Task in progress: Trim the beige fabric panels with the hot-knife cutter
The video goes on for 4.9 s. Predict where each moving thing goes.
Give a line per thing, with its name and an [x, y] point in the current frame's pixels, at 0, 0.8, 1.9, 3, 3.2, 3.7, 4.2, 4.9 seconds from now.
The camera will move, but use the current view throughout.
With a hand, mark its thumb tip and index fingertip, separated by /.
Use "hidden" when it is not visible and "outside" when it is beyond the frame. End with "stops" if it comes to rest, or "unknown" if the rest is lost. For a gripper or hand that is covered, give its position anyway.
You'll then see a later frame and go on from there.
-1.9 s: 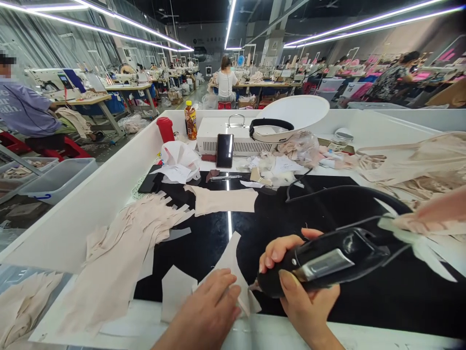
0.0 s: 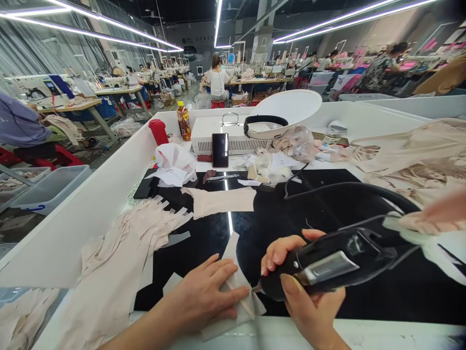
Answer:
black hot-knife cutter: [329, 262] [314, 255] [298, 236] [298, 244] [297, 244] [288, 235] [282, 227] [277, 219]
left hand: [239, 316]/[247, 291] [240, 314]/[249, 290] [234, 307]/[246, 288] [229, 273]/[238, 273] [229, 275]/[237, 274] stops
right hand: [282, 267]/[303, 236] [270, 253]/[294, 228] [252, 238]/[280, 220] [258, 241]/[284, 219] [259, 243]/[284, 219] [257, 235]/[281, 212] [253, 229]/[276, 209] [249, 222]/[272, 202]

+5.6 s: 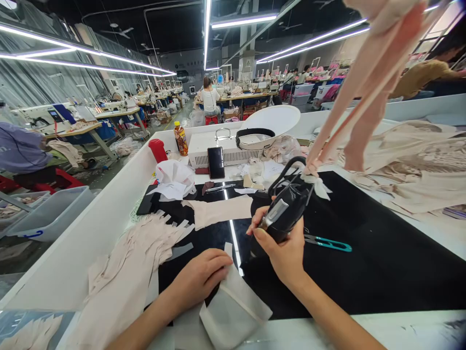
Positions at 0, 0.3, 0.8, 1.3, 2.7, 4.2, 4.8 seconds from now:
black hot-knife cutter: [282, 214] [305, 204] [319, 199] stops
beige fabric panel: [228, 306] [226, 306] [229, 311] [244, 307] [232, 276] [226, 272] [228, 266]
left hand: [225, 270]/[235, 265] [225, 257]/[233, 251] [232, 260]/[238, 265] [252, 265]/[250, 264] [217, 305]/[212, 243] [201, 260]/[201, 268] [209, 258]/[213, 254]
right hand: [254, 224]/[274, 206] [297, 219]/[314, 198] [270, 262]/[259, 255] [234, 277]/[228, 302] [256, 275]/[247, 266] [248, 264]/[248, 272] [246, 255]/[232, 247]

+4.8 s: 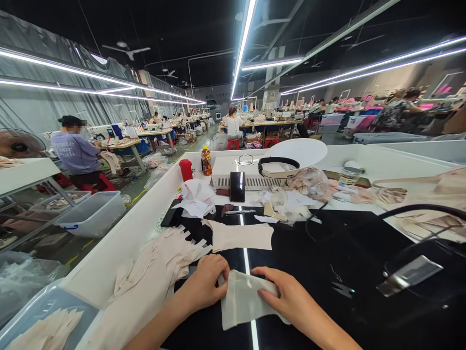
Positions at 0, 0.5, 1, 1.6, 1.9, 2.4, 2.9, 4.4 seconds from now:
beige fabric panel: [244, 298] [240, 268] [240, 237] stops
beige fabric panel: hidden hidden hidden hidden hidden [149, 293] [148, 290] [252, 336]
left hand: [224, 283]/[228, 281] [226, 263]/[218, 263] [221, 223]/[217, 227] [155, 252]/[151, 254] [145, 266]/[147, 260] [142, 264]/[143, 274] [142, 272]/[137, 286] [243, 300]/[231, 313]
right hand: [265, 291]/[249, 277] [259, 272]/[267, 276] [261, 230]/[257, 225] [253, 259]/[248, 259] [247, 272]/[243, 273] [241, 292]/[238, 299] [220, 334]/[216, 348] [260, 339]/[257, 347]

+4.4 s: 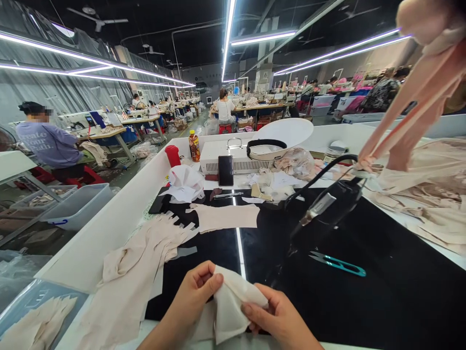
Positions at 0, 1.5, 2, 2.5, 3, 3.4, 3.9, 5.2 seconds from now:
black hot-knife cutter: [326, 210] [326, 210] [326, 210] [326, 210] [328, 243] [325, 274] [316, 273] [313, 274]
beige fabric panel: [234, 303] [214, 289] [218, 289] [217, 288] [214, 285] stops
left hand: [226, 274]/[217, 286] [189, 266]/[191, 269] [217, 290]/[234, 285] [219, 291]/[236, 283] [241, 305]/[242, 299] [256, 309]/[255, 316] [255, 309]/[258, 316] [250, 306]/[249, 304]
right hand: [241, 304]/[240, 311] [245, 255]/[248, 255] [252, 265]/[237, 265] [327, 240]/[403, 214] [285, 249]/[314, 217] [289, 282]/[305, 243] [282, 280]/[299, 244] [278, 285]/[296, 248]

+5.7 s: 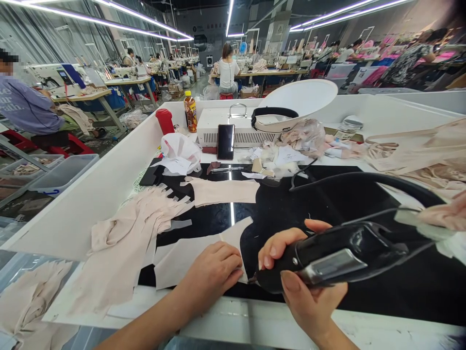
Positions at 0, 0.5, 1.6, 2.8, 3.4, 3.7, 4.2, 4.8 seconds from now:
black hot-knife cutter: [333, 258] [331, 255] [326, 256] [331, 211] [331, 212] [329, 211] [326, 204] [333, 206]
beige fabric panel: [204, 255] [203, 255] [204, 254] [197, 268] stops
left hand: [242, 271]/[242, 272] [241, 271]/[242, 271] [240, 268]/[242, 268] [250, 254]/[260, 245] [247, 258]/[259, 247] [248, 259]/[259, 248] [248, 258]/[259, 247] [252, 256]/[258, 247]
right hand: [281, 265]/[307, 226] [280, 259]/[308, 222] [273, 253]/[302, 222] [286, 211]/[316, 194] [286, 214]/[320, 191] [286, 213]/[320, 191] [281, 206]/[311, 191] [284, 208]/[317, 187]

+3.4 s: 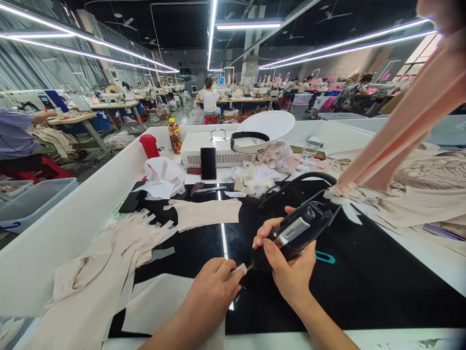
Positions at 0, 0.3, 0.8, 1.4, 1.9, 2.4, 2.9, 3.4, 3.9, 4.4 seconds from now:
black hot-knife cutter: [293, 232] [293, 231] [289, 225] [294, 227] [286, 226] [286, 225] [283, 224] [282, 224] [285, 226] [284, 227]
right hand: [261, 235]/[286, 212] [261, 234]/[286, 211] [257, 228]/[279, 212] [259, 229]/[284, 208] [255, 228]/[278, 210] [253, 228]/[273, 223] [251, 227]/[271, 222] [250, 228]/[272, 220] [252, 228]/[273, 223] [251, 231]/[271, 225]

